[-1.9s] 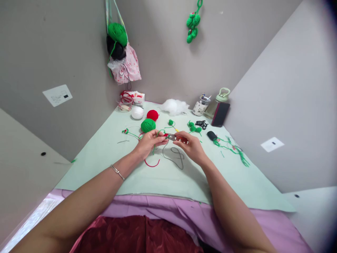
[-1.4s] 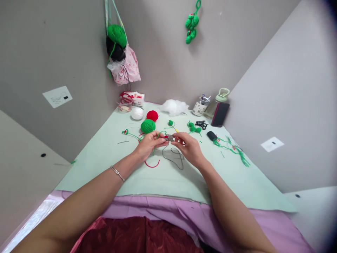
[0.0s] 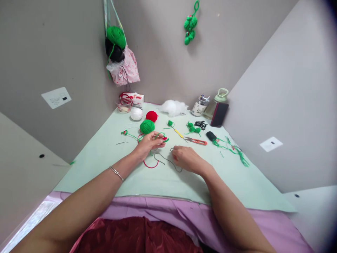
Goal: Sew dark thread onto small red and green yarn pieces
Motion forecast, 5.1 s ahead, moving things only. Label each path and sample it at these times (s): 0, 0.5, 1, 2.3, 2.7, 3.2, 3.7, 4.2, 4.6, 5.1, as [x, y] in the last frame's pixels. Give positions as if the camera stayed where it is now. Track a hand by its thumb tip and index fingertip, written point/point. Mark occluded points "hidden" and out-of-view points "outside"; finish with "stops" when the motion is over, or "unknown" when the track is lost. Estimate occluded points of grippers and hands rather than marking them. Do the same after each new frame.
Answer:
small red and green yarn piece: [164, 139] [163, 152] stops
small red and green yarn piece with red tail: [140, 139] [140, 139] [140, 139] [140, 139] [145, 140] [154, 130] [157, 129] [167, 134] [168, 136] [170, 138]
dark thread with needle: [173, 159] [179, 155] [184, 154] [176, 162] [177, 162] [176, 162] [175, 155] [174, 160] stops
left hand: [166, 140]/[162, 137] [163, 141]/[163, 136] [165, 163]/[165, 165] [142, 139]/[143, 140] [144, 141]/[145, 139] [151, 127]/[151, 127] [156, 131]/[155, 128] [164, 136]/[162, 134] [164, 137]/[163, 136] [167, 140]/[167, 139]
right hand: [179, 157]/[178, 160] [188, 131]/[186, 130] [201, 124]/[202, 126] [170, 145]/[171, 149] [170, 147]/[171, 150] [169, 152]/[168, 155] [185, 130]/[184, 133] [170, 141]/[169, 143] stops

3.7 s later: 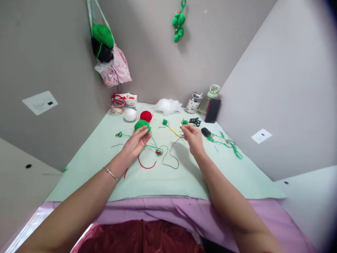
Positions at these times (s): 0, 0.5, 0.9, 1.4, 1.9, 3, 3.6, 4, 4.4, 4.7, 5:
small red and green yarn piece with red tail: [148, 131] [158, 137] [158, 138] [160, 140] [160, 141] [160, 141] [163, 146] [161, 149] stops
dark thread with needle: [171, 155] [169, 161] [170, 161] [169, 161] [169, 161] [169, 161] [170, 161] [176, 139] [190, 137] [190, 137] [174, 149]
left hand: [151, 132]/[150, 130] [158, 137]/[157, 135] [159, 138]/[158, 136] [162, 141]/[162, 140] [162, 140]/[162, 139] [162, 140]/[162, 139] [166, 145]/[163, 146] stops
right hand: [179, 129]/[178, 132] [165, 142]/[164, 143] [166, 142]/[165, 144] [165, 142]/[163, 146] [165, 141]/[165, 144] [165, 143]/[166, 145] [164, 143]/[164, 145] [204, 121]/[205, 125] [238, 121]/[237, 130] [234, 123]/[239, 123] [174, 139]/[169, 137]

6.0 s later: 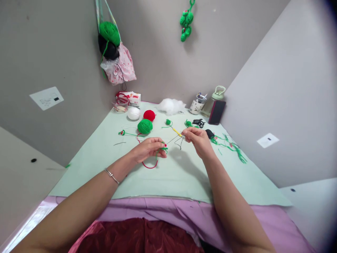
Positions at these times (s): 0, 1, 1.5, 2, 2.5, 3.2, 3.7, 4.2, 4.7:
small red and green yarn piece with red tail: [165, 148] [162, 139] [162, 140] [161, 140] [162, 139] [160, 138] [159, 137] [162, 139] [170, 148]
dark thread with needle: [177, 141] [171, 155] [170, 154] [168, 153] [166, 152] [166, 151] [164, 147] [171, 151] [177, 143]
left hand: [166, 146]/[164, 147] [163, 140]/[160, 139] [164, 141]/[160, 139] [163, 141]/[161, 139] [164, 142]/[162, 139] [164, 140]/[160, 139] [160, 139]/[160, 137] [165, 141]/[163, 139] [172, 150]/[169, 147]
right hand: [184, 132]/[182, 135] [172, 141]/[172, 143] [170, 145]/[170, 148] [168, 143]/[168, 147] [167, 143]/[166, 146] [167, 143]/[166, 146] [164, 144]/[166, 150] [170, 137]/[169, 142] [189, 126]/[190, 128]

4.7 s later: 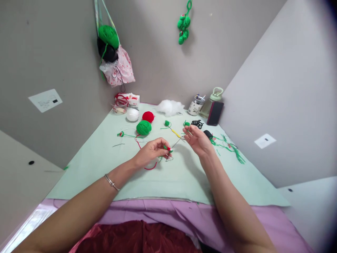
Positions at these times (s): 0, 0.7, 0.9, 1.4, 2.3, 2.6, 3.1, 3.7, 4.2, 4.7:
small red and green yarn piece with red tail: [168, 149] [165, 143] [165, 143] [165, 144] [164, 140] [162, 138] [162, 139] [164, 140] [166, 141] [167, 142]
dark thread with needle: [176, 143] [181, 152] [172, 155] [179, 152] [168, 153] [169, 149] [170, 150] [173, 151] [170, 153] [171, 154]
left hand: [171, 150]/[168, 148] [166, 144]/[165, 143] [166, 143]/[164, 142] [167, 145]/[165, 144] [164, 141]/[164, 140] [162, 137]/[161, 137] [162, 137]/[160, 139] [164, 139]/[164, 140] [165, 141]/[166, 143] [166, 142]/[167, 144]
right hand: [188, 127]/[189, 129] [198, 128]/[196, 126] [170, 147]/[166, 145] [181, 141]/[179, 143] [172, 140]/[169, 145] [177, 136]/[174, 133] [171, 142]/[168, 145] stops

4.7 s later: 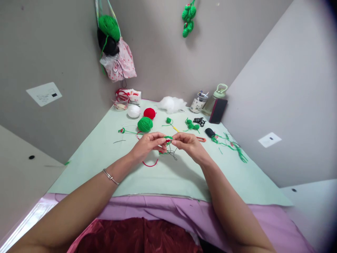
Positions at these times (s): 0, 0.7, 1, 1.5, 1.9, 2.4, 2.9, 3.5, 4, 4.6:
small red and green yarn piece with red tail: [168, 139] [166, 139] [167, 147] [168, 146] [168, 145] [167, 143] [166, 146] [163, 141] [164, 142] [161, 136]
dark thread with needle: [172, 151] [168, 147] [169, 150] [171, 147] [180, 144] [186, 140] [194, 143] [170, 149] [175, 145] [173, 150]
left hand: [167, 139]/[168, 141] [168, 140]/[164, 141] [170, 145]/[166, 145] [171, 145]/[166, 146] [170, 145]/[164, 145] [169, 144]/[164, 144] [167, 145]/[162, 144] [165, 141]/[161, 141] [166, 142]/[163, 142] [162, 135]/[158, 133]
right hand: [171, 142]/[171, 143] [170, 139]/[169, 139] [168, 142]/[168, 144] [173, 137]/[173, 141] [198, 123]/[196, 129] [214, 117]/[211, 120] [245, 129]/[245, 131] [175, 138]/[169, 141] [184, 130]/[179, 134] [177, 134]/[175, 136]

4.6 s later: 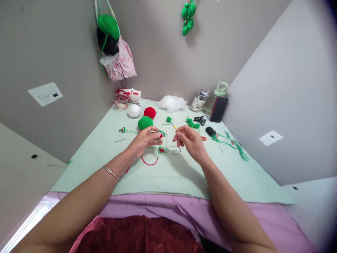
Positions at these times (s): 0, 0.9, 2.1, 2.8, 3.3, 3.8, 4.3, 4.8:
small red and green yarn piece with red tail: [162, 135] [163, 137] [169, 141] [166, 137] [168, 138] [166, 138] [166, 136] [165, 134]
dark thread with needle: [173, 148] [171, 148] [170, 146] [195, 137] [172, 146] [176, 148] [171, 147] [171, 148]
left hand: [162, 134]/[159, 132] [165, 137]/[161, 135] [169, 142]/[167, 140] [165, 136]/[164, 136] [167, 138]/[165, 138] [167, 137]/[164, 136] [165, 134]/[164, 141] [164, 135]/[161, 137]
right hand: [177, 133]/[175, 134] [173, 140]/[171, 144] [170, 137]/[170, 141] [236, 120]/[228, 127] [170, 139]/[170, 141] [178, 130]/[173, 133] [172, 138]/[169, 139] [170, 138]/[169, 136]

